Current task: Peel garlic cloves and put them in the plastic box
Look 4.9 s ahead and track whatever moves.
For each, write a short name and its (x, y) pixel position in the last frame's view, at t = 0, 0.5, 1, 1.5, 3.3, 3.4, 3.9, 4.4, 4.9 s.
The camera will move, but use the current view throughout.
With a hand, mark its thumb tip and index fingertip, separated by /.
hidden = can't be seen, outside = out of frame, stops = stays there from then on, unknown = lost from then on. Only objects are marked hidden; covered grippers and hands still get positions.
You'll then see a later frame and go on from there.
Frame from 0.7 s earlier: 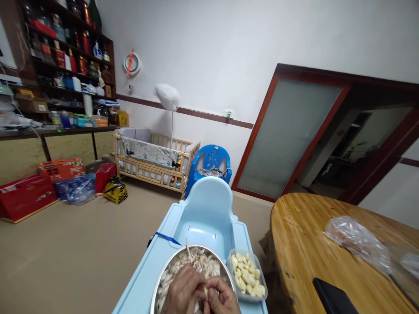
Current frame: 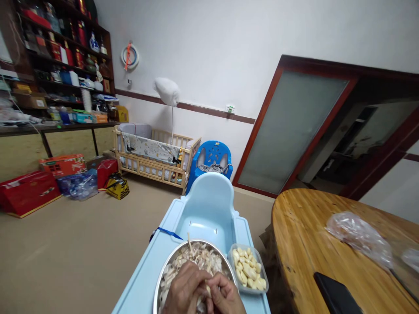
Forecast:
left hand: (202, 279)/(211, 283) (198, 278)/(208, 275) (198, 276)/(201, 288) stops
right hand: (211, 283)/(207, 289) (211, 280)/(207, 284) (208, 285)/(204, 284) (207, 282)/(205, 286) (209, 284)/(207, 280) unknown

